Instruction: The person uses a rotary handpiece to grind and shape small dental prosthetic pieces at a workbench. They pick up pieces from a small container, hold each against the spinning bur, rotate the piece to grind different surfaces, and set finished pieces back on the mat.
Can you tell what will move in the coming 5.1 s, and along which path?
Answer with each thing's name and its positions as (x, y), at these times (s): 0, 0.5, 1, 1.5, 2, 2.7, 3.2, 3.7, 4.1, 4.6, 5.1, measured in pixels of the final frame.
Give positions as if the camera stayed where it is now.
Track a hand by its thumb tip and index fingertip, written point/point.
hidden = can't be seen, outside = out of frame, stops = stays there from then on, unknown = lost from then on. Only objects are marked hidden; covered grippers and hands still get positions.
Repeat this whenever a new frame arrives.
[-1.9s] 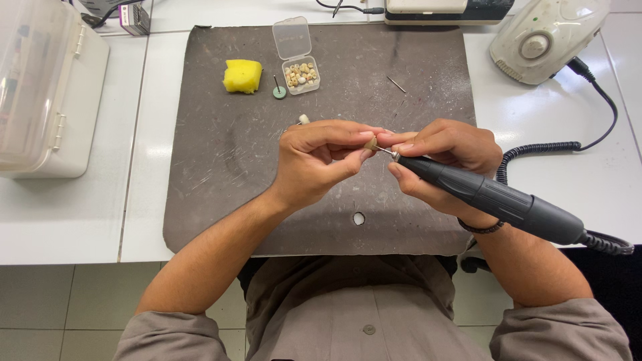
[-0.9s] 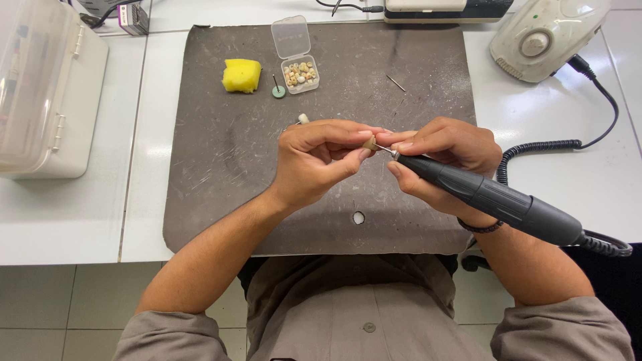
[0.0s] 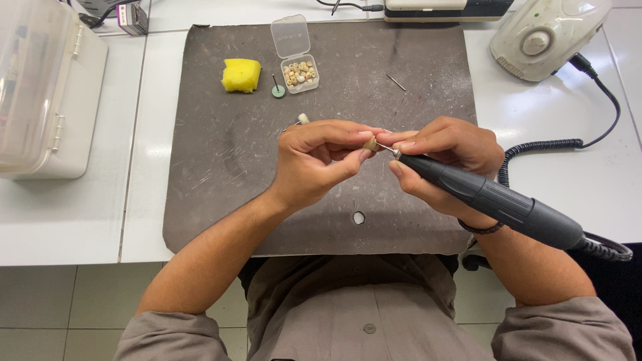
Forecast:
dark gray rotary handpiece: (488, 197) (488, 197) (486, 198) (488, 200) (485, 195) (489, 200) (491, 211) (505, 209) (507, 204) (500, 225) (498, 222)
small ivory dental prosthetic piece: (371, 145) (369, 145) (369, 145) (369, 146) (369, 144) (369, 151) (370, 156) (374, 159) (373, 154) (372, 162) (372, 162)
left hand: (360, 156)/(367, 140) (362, 155)/(368, 142) (361, 156)/(369, 141) (361, 156)/(370, 136) (361, 154)/(371, 133) (361, 160)/(372, 144) (365, 165)/(374, 146) (368, 167)/(377, 146) (368, 160)/(377, 142) (368, 169)/(373, 157) (370, 167)/(374, 156)
right hand: (391, 164)/(402, 150) (390, 165)/(399, 152) (389, 166)/(399, 152) (391, 168)/(402, 156) (391, 164)/(401, 150) (395, 169)/(405, 156) (398, 176)/(410, 163) (411, 176)/(421, 160) (409, 169)/(418, 155) (398, 184)/(414, 170) (398, 180)/(412, 167)

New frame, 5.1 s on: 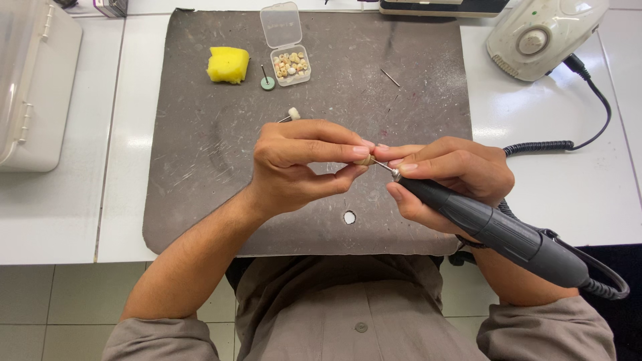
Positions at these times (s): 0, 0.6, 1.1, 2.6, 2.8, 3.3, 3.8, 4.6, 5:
dark gray rotary handpiece: (490, 225) (490, 224) (492, 224) (492, 224) (493, 225) (493, 224) (501, 223) (503, 185) (463, 213)
small ivory dental prosthetic piece: (364, 160) (365, 160) (366, 160) (366, 159) (366, 160) (367, 160) (366, 161) (362, 135) (376, 168)
left hand: (362, 166)/(366, 155) (362, 166)/(366, 155) (362, 167)/(368, 156) (363, 167)/(366, 151) (364, 167)/(366, 153) (363, 167)/(368, 155) (365, 169)/(367, 155) (348, 137)/(358, 130) (366, 174)/(373, 158)
right hand: (390, 180)/(404, 167) (390, 180)/(404, 168) (393, 180)/(406, 167) (392, 183)/(406, 168) (393, 182)/(408, 167) (393, 181)/(406, 168) (399, 183)/(412, 167) (439, 157)/(431, 132) (390, 172)/(417, 144)

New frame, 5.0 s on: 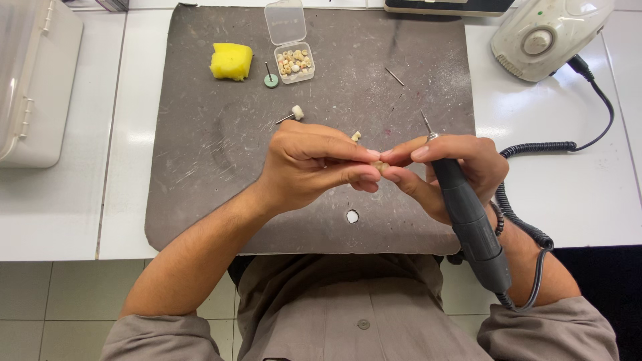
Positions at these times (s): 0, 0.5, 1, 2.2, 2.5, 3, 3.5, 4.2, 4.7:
dark gray rotary handpiece: (466, 213) (473, 209) (472, 212) (355, 118) (494, 134) (428, 86) (413, 92) (407, 88) (408, 89)
small ivory dental prosthetic piece: (380, 166) (382, 164) (381, 163) (340, 134) (332, 128) stops
left hand: (370, 173)/(377, 157) (369, 174)/(379, 159) (369, 172)/(383, 150) (397, 132)/(384, 108) (519, 151)/(507, 113) (487, 72)/(455, 114) (463, 82)/(427, 116) (442, 64)/(429, 103) (437, 65)/(433, 106)
right hand: (394, 171)/(421, 144) (396, 170)/(427, 140) (396, 172)/(428, 143) (399, 148)/(399, 136) (401, 132)/(422, 102) (401, 119)/(415, 106) (389, 143)/(405, 127) (386, 114)/(394, 101) (381, 113)/(389, 106)

